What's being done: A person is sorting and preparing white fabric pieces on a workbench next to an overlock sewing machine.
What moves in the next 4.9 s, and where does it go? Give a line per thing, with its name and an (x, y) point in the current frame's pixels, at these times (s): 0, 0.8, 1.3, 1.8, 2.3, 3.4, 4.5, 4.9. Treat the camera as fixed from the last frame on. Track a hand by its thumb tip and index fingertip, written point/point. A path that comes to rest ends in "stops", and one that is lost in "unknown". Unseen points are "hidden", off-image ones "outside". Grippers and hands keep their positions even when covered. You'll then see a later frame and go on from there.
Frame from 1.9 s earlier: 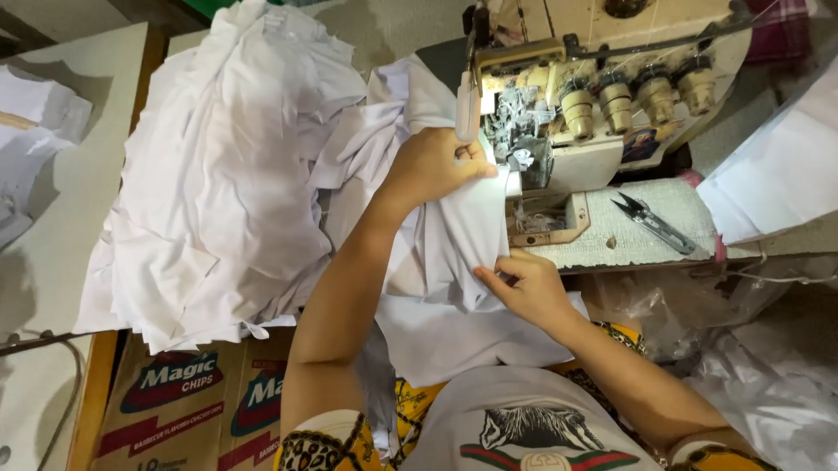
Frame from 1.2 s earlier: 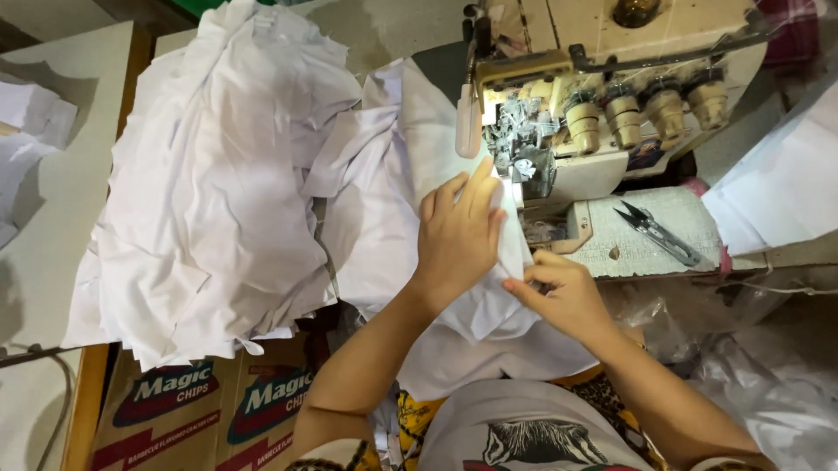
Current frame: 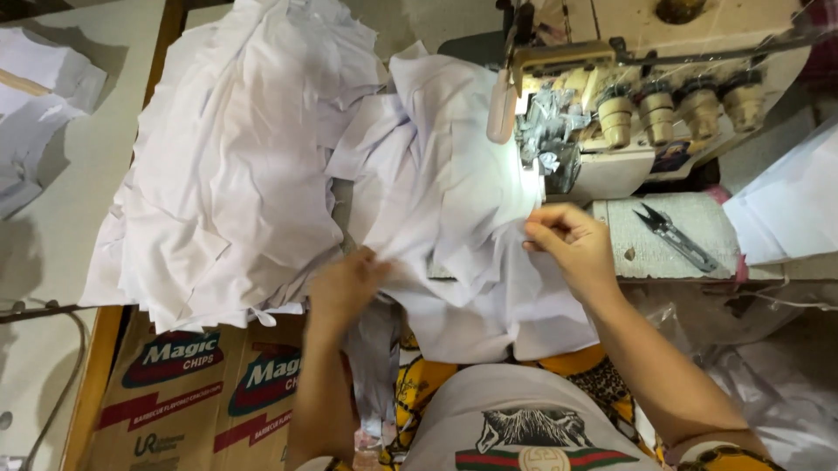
white garment being sewn: (445, 209) (449, 174) (455, 165) (458, 180) (454, 171) stops
left hand: (396, 267)/(377, 264) (457, 217)/(454, 215) (459, 210)/(458, 206) (453, 192)/(465, 178) (479, 253)/(474, 244) (513, 274)/(515, 267) (526, 267)/(530, 274) (525, 269)/(524, 273)
right hand: (527, 226)/(530, 214) (510, 272)/(508, 268) (508, 270)/(507, 268) (507, 273)/(505, 272) (506, 272)/(504, 273) (510, 270)/(506, 270) (526, 271)/(519, 264) (527, 289)/(525, 284)

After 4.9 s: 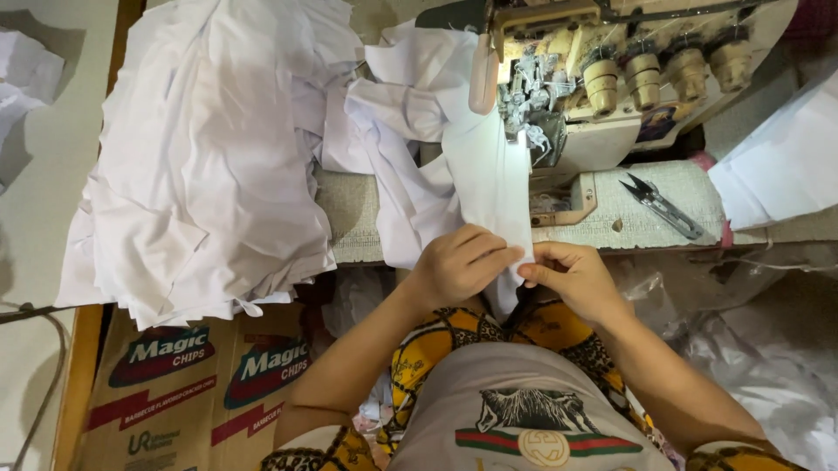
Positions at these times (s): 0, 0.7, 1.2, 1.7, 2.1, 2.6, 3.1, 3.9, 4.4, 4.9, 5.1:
white garment being sewn: (439, 150) (438, 150) (411, 129) (411, 150) (396, 180) (408, 189) (388, 194) (622, 227) (611, 347) (649, 385) (700, 412)
metal thread snips: (663, 207) (663, 207) (663, 207) (663, 207) (663, 207) (507, 143) (615, 189) (637, 186) (651, 184) stops
left hand: (516, 249)/(516, 253) (502, 255)/(502, 262) (481, 173)/(496, 167) (476, 140)/(473, 112) (475, 153)/(469, 118) (468, 165)/(460, 165) (543, 237)/(555, 236) (598, 204)/(704, 148) outside outside/(760, 439) (492, 444)/(517, 433)
right hand: (519, 269)/(517, 264) (520, 264)/(514, 262) (516, 165)/(556, 180) (609, 189)/(616, 201) (689, 220)/(688, 234) (504, 155)/(522, 132) (606, 191)/(614, 176) (690, 219)/(684, 193) unknown

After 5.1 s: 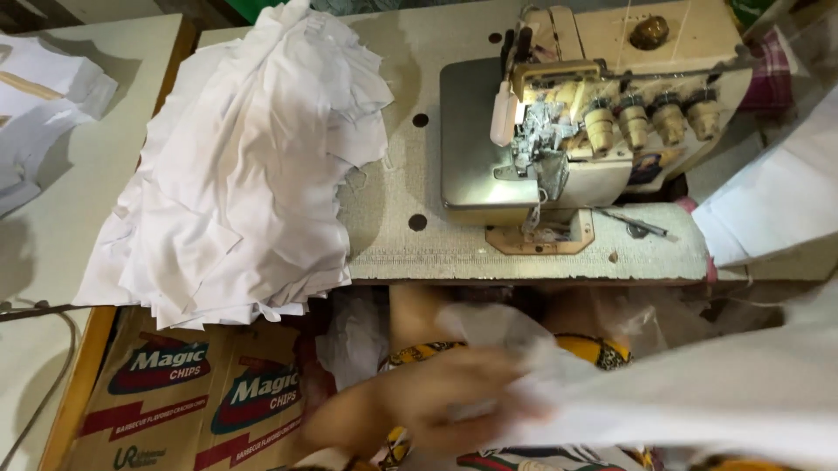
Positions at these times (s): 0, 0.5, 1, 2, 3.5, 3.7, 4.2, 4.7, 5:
white garment being sewn: (668, 392) (428, 269) (455, 246) (474, 227) (450, 215) (450, 215) (450, 215) (441, 234) (438, 233)
curved white fabric piece: (779, 190) (779, 190) (779, 190) (779, 190) outside (650, 283) (498, 284) (500, 224) (498, 221)
left hand: (490, 427)/(512, 415) (439, 246)/(456, 221) (474, 168)/(488, 143) (428, 246)/(437, 233) (582, 295)/(589, 236) (600, 286)/(592, 278) (472, 252)/(477, 252) (506, 176)/(492, 180) (511, 184)/(492, 183)
right hand: (626, 280)/(614, 245) (475, 185)/(460, 175) (510, 257)/(510, 264) (543, 316)/(549, 317) (729, 265)/(730, 240) (590, 278)/(590, 258) (490, 323)/(489, 315) (489, 277)/(504, 287) (480, 280)/(493, 289)

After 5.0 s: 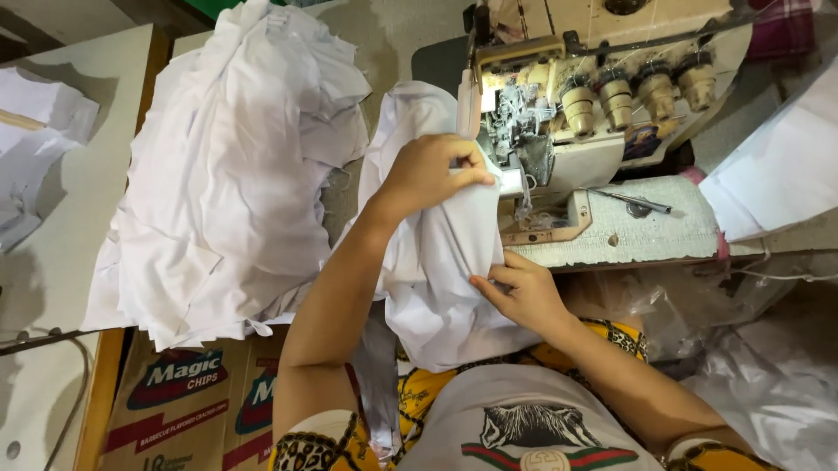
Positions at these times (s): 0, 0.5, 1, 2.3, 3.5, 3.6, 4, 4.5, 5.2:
white garment being sewn: (426, 235) (431, 237) (423, 228) (441, 208) (403, 194) (405, 189) (410, 192) (413, 191) (412, 183)
curved white fabric piece: (469, 235) (470, 237) (487, 258) (477, 210) (466, 182) (469, 185) (475, 187) (470, 174) (476, 180)
left hand: (495, 180)/(475, 180) (496, 181)/(480, 171) (509, 202)/(504, 167) (394, 277)/(379, 265) (474, 237)/(474, 227) (482, 258)/(484, 250) (500, 250)/(495, 257) (491, 241)/(499, 226) (508, 243)/(508, 246)
right hand: (474, 280)/(489, 288) (472, 278)/(489, 286) (503, 273)/(514, 280) (506, 229)/(514, 219) (493, 270)/(491, 273) (496, 270)/(494, 273) (506, 248)/(500, 254) (501, 216)/(493, 226) (510, 259)/(509, 254)

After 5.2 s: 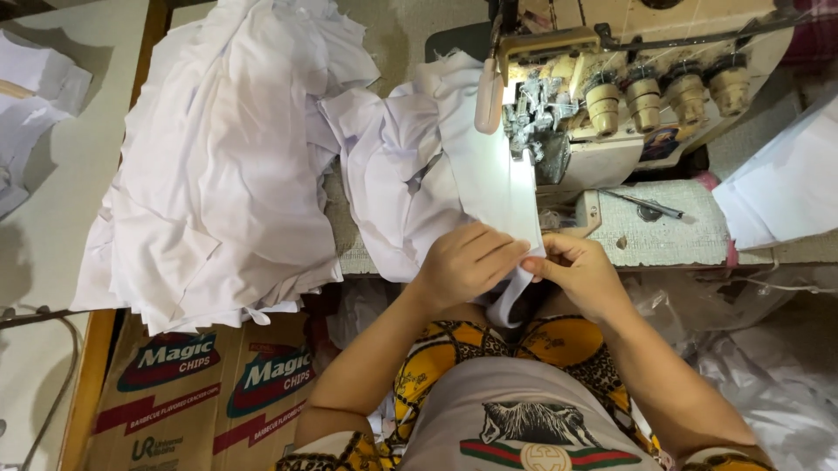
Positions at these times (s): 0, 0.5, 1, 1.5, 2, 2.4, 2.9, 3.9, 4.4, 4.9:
white garment being sewn: (426, 177) (428, 178) (422, 175) (436, 189) (420, 185) (429, 196) (434, 198) (423, 202) (565, 267) (623, 283)
metal thread snips: (646, 205) (646, 205) (646, 205) (646, 205) (639, 203) (641, 204) (646, 238) (645, 218) (651, 233) (667, 274)
curved white fabric piece: (495, 177) (497, 178) (487, 168) (452, 82) hidden hidden hidden hidden hidden hidden
left hand: (525, 244)/(524, 247) (529, 270)/(529, 259) (493, 238)/(507, 231) (475, 148)/(485, 140) (510, 185)/(481, 191) (470, 168)/(459, 156) (467, 171)/(461, 164) (483, 199)/(484, 202) (495, 276)/(496, 261) (525, 314)/(563, 302)
right hand: (522, 260)/(521, 254) (533, 259)/(522, 251) (523, 231)/(544, 221) (529, 181)/(559, 210) (642, 198)/(644, 199) (642, 202)/(636, 194) (661, 223)/(637, 227) (627, 209)/(636, 200) (697, 182)/(681, 183) (832, 231)/(806, 216)

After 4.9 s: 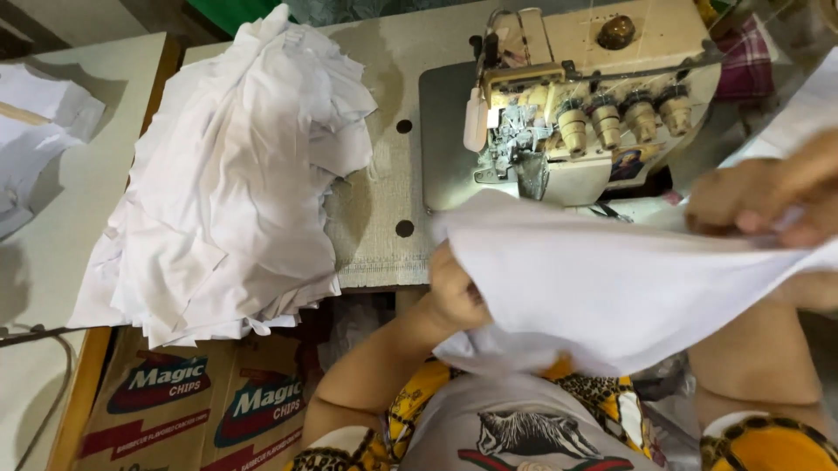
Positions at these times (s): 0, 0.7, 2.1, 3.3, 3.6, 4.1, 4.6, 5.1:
white garment being sewn: (602, 281) (503, 245) (435, 296) (441, 301) (437, 301) (436, 305) (431, 306) (429, 308)
left hand: (515, 314)/(550, 303) (400, 218)/(425, 216) (424, 239)/(423, 228) (450, 225)/(453, 222) (440, 222)/(447, 218) (426, 235)/(443, 227) (426, 237)/(444, 231) (423, 238)/(436, 233)
right hand: (771, 226)/(749, 215) (628, 158)/(615, 139) (480, 250)/(486, 243) (476, 245)/(483, 219) (463, 263)/(461, 252) (466, 243)/(466, 244) (477, 254)/(457, 262) (467, 260)/(445, 260)

